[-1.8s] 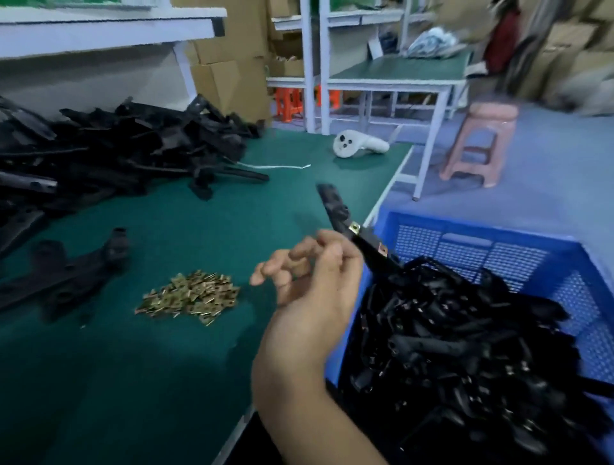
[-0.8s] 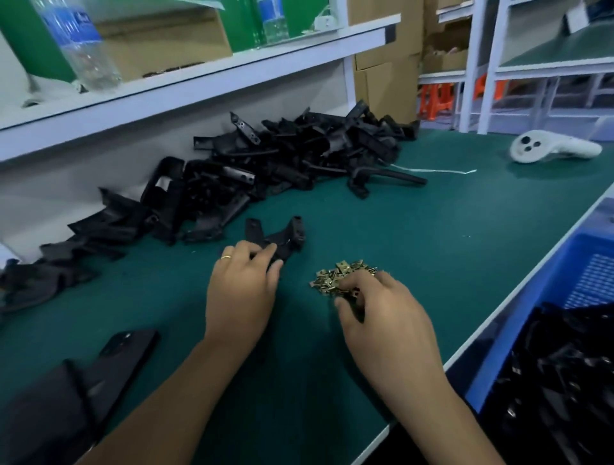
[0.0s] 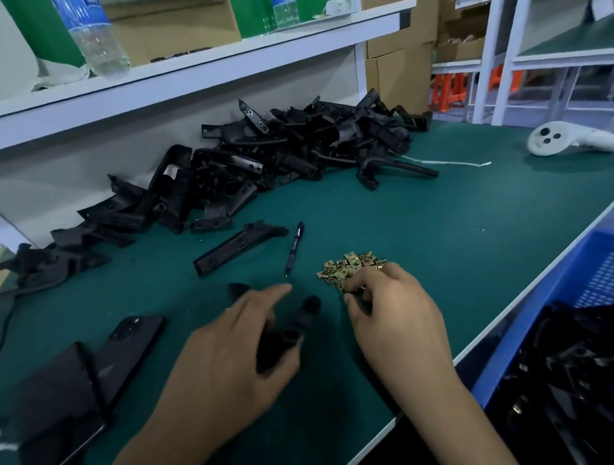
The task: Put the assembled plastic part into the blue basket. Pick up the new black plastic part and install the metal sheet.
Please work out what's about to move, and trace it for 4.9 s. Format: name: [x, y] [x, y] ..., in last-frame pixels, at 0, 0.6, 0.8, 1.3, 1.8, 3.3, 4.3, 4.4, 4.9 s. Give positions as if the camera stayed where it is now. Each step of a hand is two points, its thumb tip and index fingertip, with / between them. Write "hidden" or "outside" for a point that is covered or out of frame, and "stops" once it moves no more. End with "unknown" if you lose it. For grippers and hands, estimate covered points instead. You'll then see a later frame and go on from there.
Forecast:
black plastic bracket: [283, 331] [268, 337] [266, 327] [271, 311] [292, 302] [296, 311] [310, 327] [307, 323] [263, 306]
small brass metal clip: hidden hidden hidden [343, 264] [323, 287] [313, 296] [306, 306] [304, 304] [257, 284]
left hand: [299, 342]/[291, 289] [274, 402]/[283, 327] [285, 388]/[271, 328] [291, 355]/[267, 301] [312, 344]/[285, 291] [311, 360]/[282, 306] [323, 367]/[297, 307] [324, 368]/[302, 305] [288, 338]/[261, 304]
right hand: [350, 291]/[348, 284] [337, 296]/[339, 289] [336, 302]/[335, 299] [346, 273]/[339, 260] [333, 283]/[325, 284] [322, 292]/[318, 306] [317, 301]/[321, 323] [314, 298]/[316, 318] [350, 301]/[342, 296]

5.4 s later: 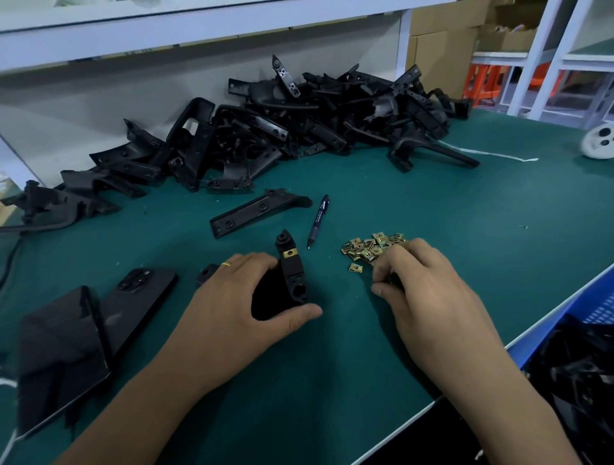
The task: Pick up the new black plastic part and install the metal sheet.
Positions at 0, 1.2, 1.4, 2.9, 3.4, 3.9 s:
black plastic bracket: [285, 278] [298, 267] [304, 271] hidden hidden hidden
small brass metal clip: [290, 253] [301, 244] [308, 249] hidden hidden hidden
left hand: [318, 311]/[287, 280] [325, 312]/[293, 262] [328, 316]/[296, 264] unknown
right hand: [377, 283]/[381, 282] [341, 277]/[337, 296] [338, 278]/[337, 303] unknown

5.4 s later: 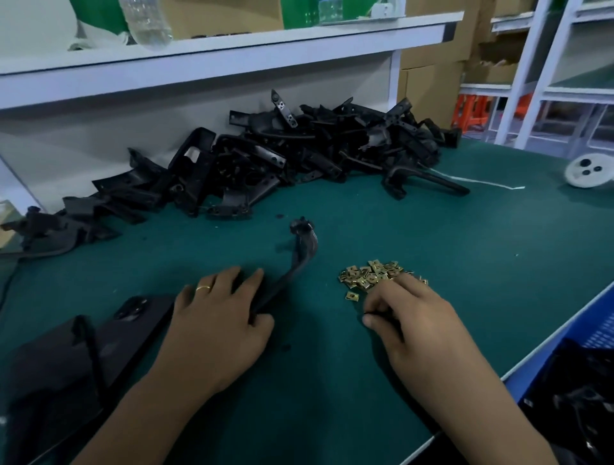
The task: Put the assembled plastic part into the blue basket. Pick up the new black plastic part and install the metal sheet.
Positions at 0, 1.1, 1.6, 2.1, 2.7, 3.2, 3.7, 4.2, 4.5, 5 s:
black plastic bracket: [293, 267] [328, 324] [324, 302] [327, 306] [332, 308] [333, 315] [311, 294] stops
small brass metal clip: hidden [378, 292] [355, 288] [352, 292] [355, 290] [351, 295] [322, 277] stops
left hand: [263, 304]/[256, 258] [324, 338]/[336, 301] [307, 314]/[322, 245] [313, 319]/[329, 252] [319, 316]/[336, 253] [323, 321]/[342, 256] [301, 312]/[308, 259] stops
right hand: [367, 316]/[370, 318] [370, 302]/[375, 292] [371, 284]/[362, 302] [363, 288]/[357, 308] [364, 281]/[370, 323] [365, 285]/[364, 317] [397, 300]/[399, 294] [396, 303]/[402, 293] [392, 302]/[398, 300] [389, 286]/[387, 292]

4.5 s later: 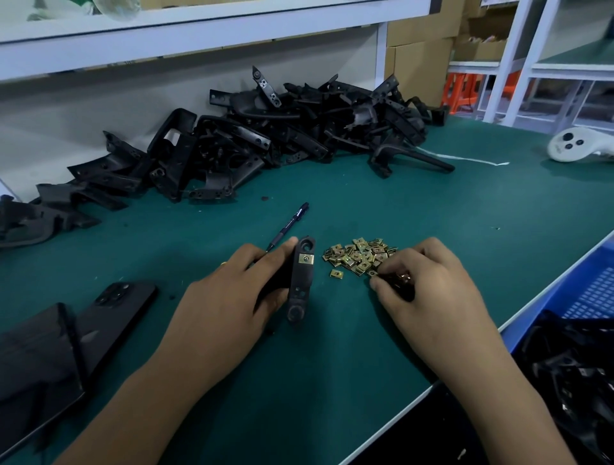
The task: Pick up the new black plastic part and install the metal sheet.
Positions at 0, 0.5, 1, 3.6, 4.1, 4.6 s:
black plastic bracket: [299, 279] [299, 275] [304, 271] hidden outside hidden
small brass metal clip: [306, 259] [304, 254] [309, 248] hidden outside hidden
small brass metal clip: hidden [359, 256] [328, 276] hidden outside hidden
right hand: [375, 278]/[381, 276] [370, 261]/[367, 266] [338, 277]/[338, 279] [341, 256]/[335, 258] unknown

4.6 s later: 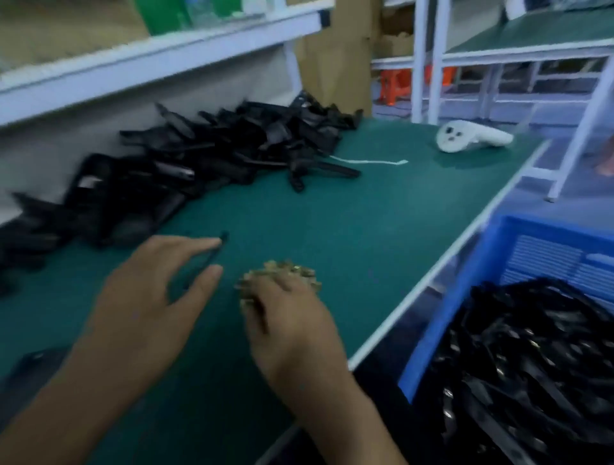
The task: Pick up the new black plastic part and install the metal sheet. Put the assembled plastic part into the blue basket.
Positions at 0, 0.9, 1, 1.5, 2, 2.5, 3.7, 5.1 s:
black plastic bracket: hidden [138, 220] [136, 220] [153, 258] [153, 261] [103, 311] [151, 310] [172, 303]
black plastic bracket: hidden hidden hidden hidden hidden [44, 406] [179, 360] [116, 421]
left hand: [227, 267]/[223, 243] [137, 242]/[123, 230] [138, 241]/[125, 234] [121, 249]/[126, 235] [163, 259]/[127, 268] [120, 301]/[127, 321] [152, 348]/[153, 335] [169, 350]/[165, 302]
right hand: [254, 303]/[252, 294] [244, 343]/[248, 319] [241, 342]/[246, 319] [235, 330]/[241, 317] [219, 307]/[226, 296] [182, 363]/[177, 289] [221, 348]/[197, 342] [177, 364]/[161, 355]

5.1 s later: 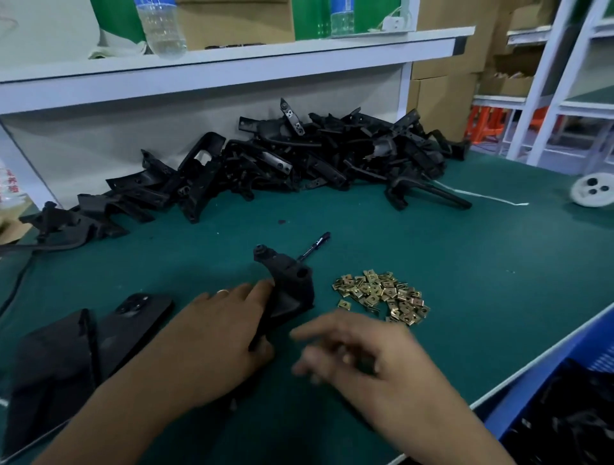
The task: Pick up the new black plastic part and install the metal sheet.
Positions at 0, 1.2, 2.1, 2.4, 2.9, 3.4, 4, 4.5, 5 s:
black plastic bracket: [285, 288] [319, 328] [327, 326] [330, 325] [332, 326] [334, 340] [349, 344] [348, 350] [349, 356]
black plastic bracket: [240, 388] [209, 315] stops
small brass metal clip: hidden [378, 288] [350, 307] [351, 301] [349, 302] [356, 318] [367, 324] [362, 330] [360, 333]
left hand: [278, 333]/[276, 284] [346, 369]/[335, 312] [350, 368]/[332, 305] [352, 368]/[333, 300] [351, 366]/[335, 300] [357, 384]/[350, 300] [364, 401]/[360, 306] [351, 399]/[347, 307] [351, 405]/[347, 318]
right hand: [307, 352]/[295, 337] [376, 300]/[376, 288] [360, 306]/[353, 308] [363, 301]/[360, 306] [359, 305]/[359, 311] [362, 319]/[356, 310] [377, 321]/[344, 299] [370, 325]/[344, 315] [369, 328]/[347, 326]

